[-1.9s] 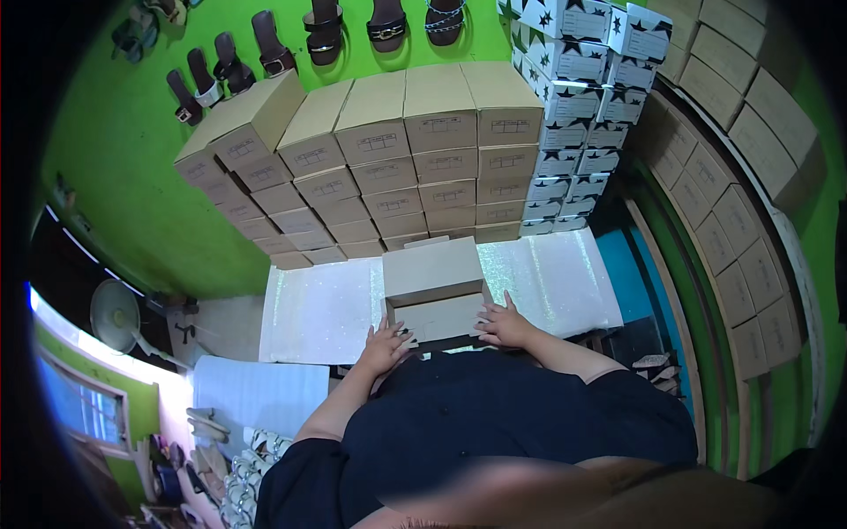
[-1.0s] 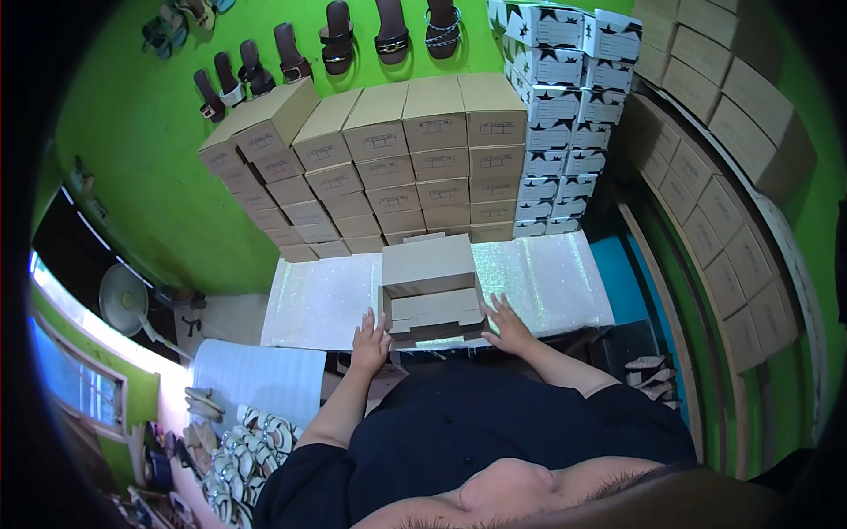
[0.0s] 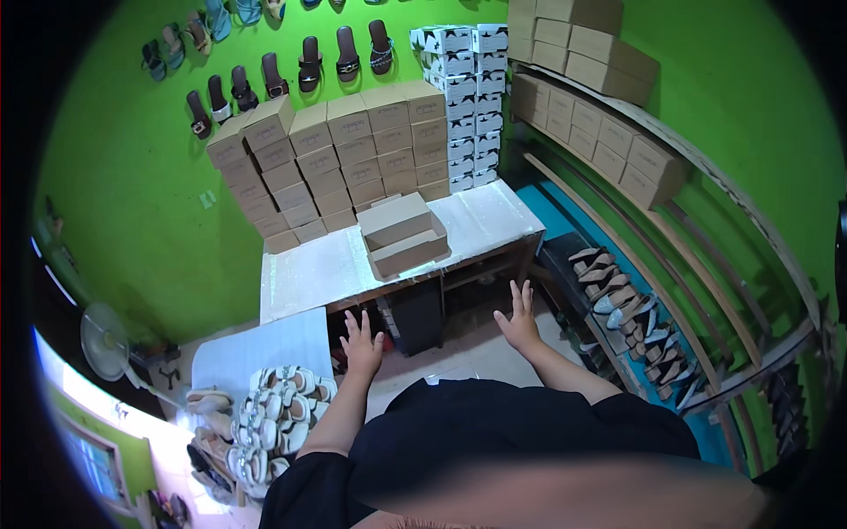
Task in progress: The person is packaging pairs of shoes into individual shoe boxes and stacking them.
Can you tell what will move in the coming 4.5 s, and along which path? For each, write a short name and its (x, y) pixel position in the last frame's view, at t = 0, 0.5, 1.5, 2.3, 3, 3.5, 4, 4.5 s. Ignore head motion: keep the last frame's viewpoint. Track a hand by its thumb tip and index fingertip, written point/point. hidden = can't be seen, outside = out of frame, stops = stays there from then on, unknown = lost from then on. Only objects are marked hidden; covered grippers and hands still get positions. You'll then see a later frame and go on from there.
beige flat shoe: hidden (211, 440) (211, 440) (211, 440) (211, 440) (209, 437) (159, 417) (417, 480)
beige flat shoe: hidden (215, 427) (215, 427) (215, 427) (215, 427) (210, 423) (160, 383) (428, 435)
left hand: (382, 335)/(363, 311) (413, 416)/(391, 393) (257, 502)/(235, 478) (209, 472)/(194, 456) (220, 483)/(207, 465) (222, 478)/(209, 461) (211, 464)/(197, 444) (289, 476)/(268, 447)
right hand: (496, 314)/(514, 281) (542, 387)/(560, 349) (380, 469)/(381, 440) (222, 436)/(200, 402) (232, 431)/(223, 418) (215, 420)/(215, 422) (182, 390)/(178, 393) (433, 451)/(428, 455)

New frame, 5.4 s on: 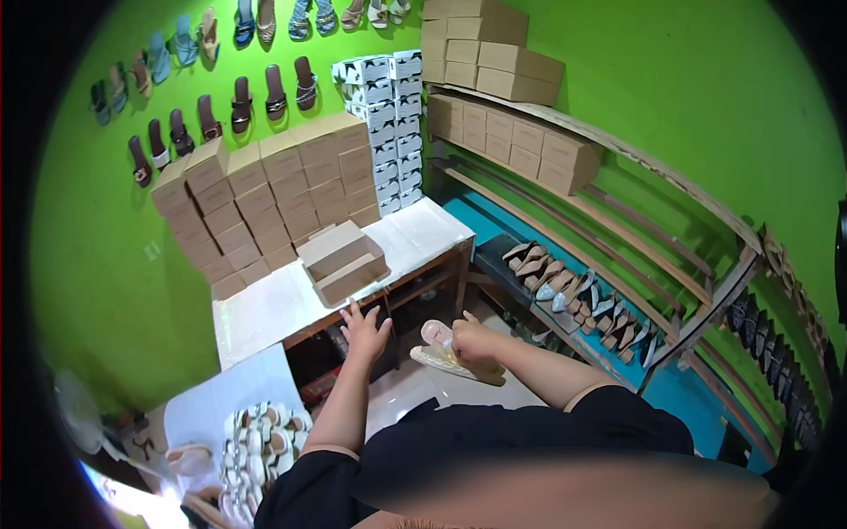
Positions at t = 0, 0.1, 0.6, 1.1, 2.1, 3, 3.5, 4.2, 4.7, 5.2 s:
beige flat shoe: (457, 365) (456, 349) (457, 291) (404, 231) (354, 212) (336, 245) (339, 247) (346, 237) (345, 239) (337, 236)
beige flat shoe: (451, 343) (455, 327) (456, 284) (400, 235) (405, 238) (405, 238) (405, 238) (405, 246) (406, 226) (357, 260)
left hand: (391, 323)/(377, 309) (385, 318)/(374, 307) (353, 303)/(344, 297) (329, 288)/(317, 287) (353, 262)/(347, 238) (333, 279)/(327, 279) (327, 284)/(325, 279) (329, 279)/(325, 279) stops
right hand: (464, 354)/(460, 357) (465, 341)/(461, 343) (464, 289)/(462, 290) (410, 239)/(410, 239) (375, 227)/(372, 225) (361, 263)/(360, 261) (360, 264)/(360, 261) (421, 237)/(425, 227) (422, 213)/(426, 208) (379, 246)/(380, 240)

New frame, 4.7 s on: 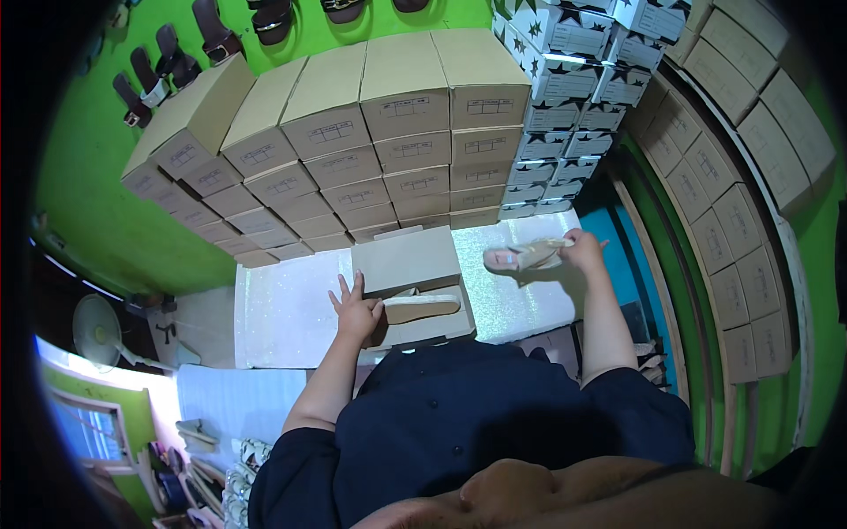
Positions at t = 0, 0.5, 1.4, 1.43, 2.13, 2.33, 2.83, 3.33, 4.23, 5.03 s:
beige flat shoe: (527, 257) (434, 303) (417, 323) (417, 322) (419, 318) (419, 318) (419, 318) (419, 318) hidden hidden
left hand: (382, 308)/(380, 305) (382, 302)/(381, 302) (383, 319)/(372, 297) (381, 319)/(368, 295) (388, 348)/(368, 309) (384, 335)/(369, 305) (379, 331)/(368, 305) (380, 329)/(367, 303) (357, 305)/(332, 271) (421, 339)/(412, 297)
right hand: (557, 254)/(565, 244) (475, 294)/(479, 282) (453, 317)/(457, 303) (454, 317)/(458, 303) (468, 336)/(466, 289) (464, 317)/(466, 281) (462, 304)/(464, 272) (465, 237)/(454, 239) (479, 283)/(468, 269) (477, 290)/(465, 281)

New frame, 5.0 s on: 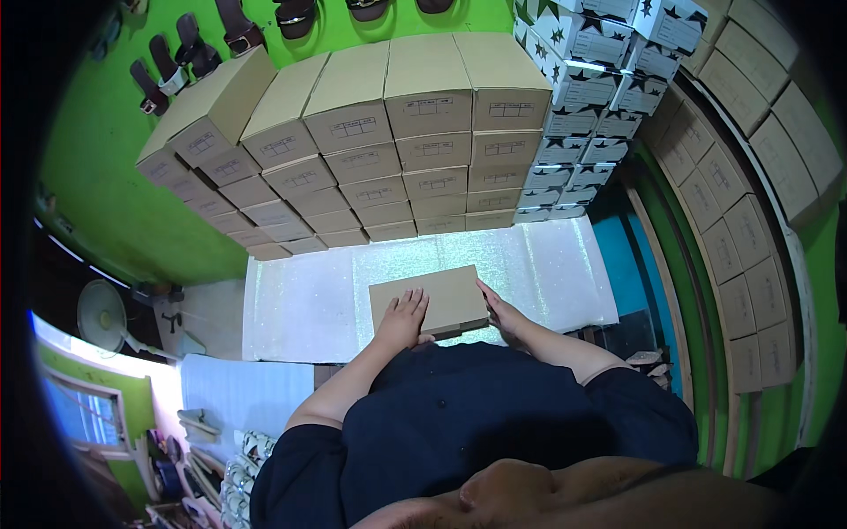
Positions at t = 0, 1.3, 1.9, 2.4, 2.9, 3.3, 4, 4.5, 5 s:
brown cardboard shoe box: (429, 304) (425, 298) (422, 299) (409, 291) (367, 296) (347, 299) (392, 312) (570, 344) (732, 476)
left hand: (431, 338)/(424, 296) (423, 320)/(429, 292) (412, 329)/(399, 288) (391, 323)/(376, 285) (350, 318)/(339, 294) (358, 336)/(319, 287) (374, 340)/(363, 286) (466, 367)/(478, 326) (553, 395)/(580, 364)
right hand: (489, 291)/(477, 282) (483, 296)/(474, 282) (483, 307)/(484, 276) (464, 308)/(446, 272) (400, 315)/(367, 272) (377, 317)/(346, 267) (434, 323)/(424, 275) (577, 383)/(613, 353) (703, 508)/(752, 492)

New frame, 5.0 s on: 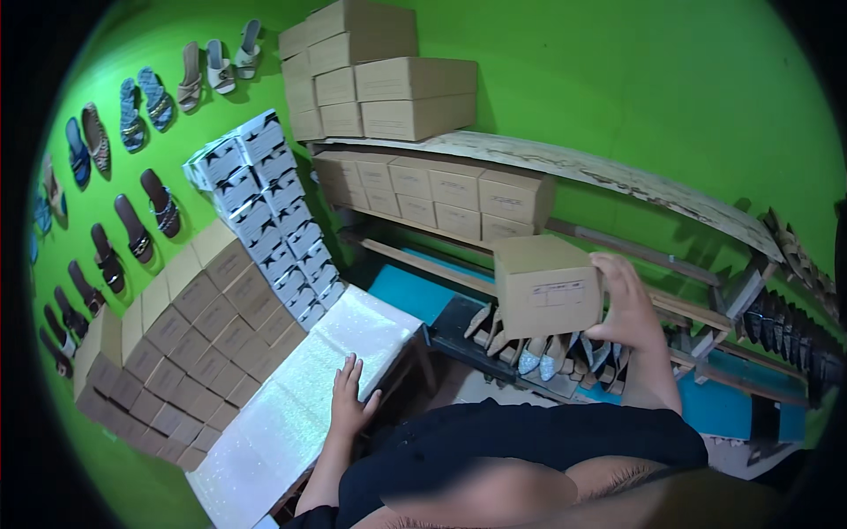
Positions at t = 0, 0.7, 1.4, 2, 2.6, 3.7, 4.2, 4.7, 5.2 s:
brown cardboard shoe box: (545, 284) (573, 231) (565, 229) (561, 237) stops
brown cardboard shoe box: (102, 353) (102, 353) (102, 353) (102, 353) (102, 353) (101, 354) (120, 374) (213, 434) (271, 428)
left hand: (377, 395)/(360, 360) (413, 381)/(407, 347) (407, 392)/(401, 364) (374, 405)/(365, 381) (258, 431)/(240, 413) (124, 382)/(98, 359) (159, 416)/(131, 401) (262, 458)/(227, 443) (299, 426)/(280, 408)
right hand: (589, 327)/(595, 260) (584, 276)/(596, 240) (569, 266)/(584, 237) (483, 300)/(487, 274) unknown

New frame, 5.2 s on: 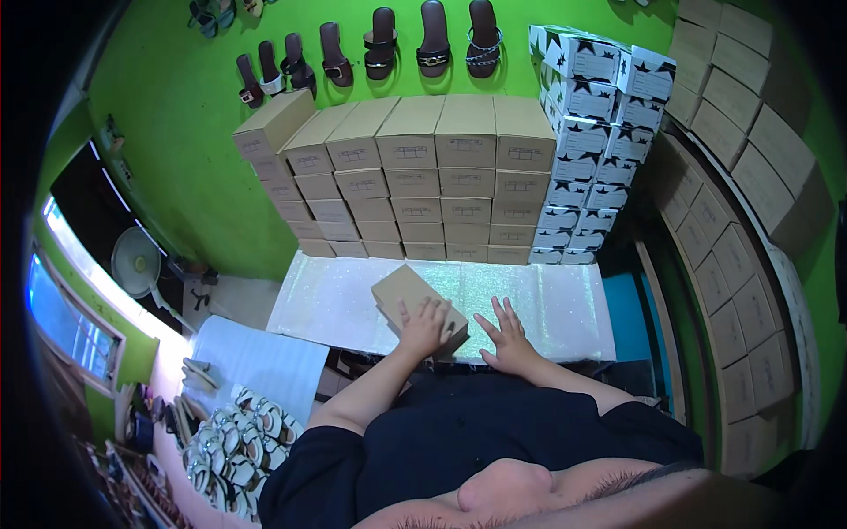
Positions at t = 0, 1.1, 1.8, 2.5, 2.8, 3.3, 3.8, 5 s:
brown cardboard shoe box: (418, 311) (435, 308) (432, 311) (440, 315) (455, 309) (455, 307) (457, 306) (455, 317)
left hand: (442, 330)/(444, 302) (420, 282)/(420, 277) (400, 329)/(393, 292) (396, 318)/(389, 297) (431, 332)/(428, 305) (419, 340)/(429, 334) (429, 352)/(432, 328) (400, 406)/(401, 368)
right hand: (483, 352)/(475, 316) (483, 336)/(485, 302) (485, 344)/(480, 330) (491, 335)/(497, 323) (489, 338)/(495, 317) (496, 347)/(488, 339) (497, 345)/(491, 335) (484, 418)/(508, 387)

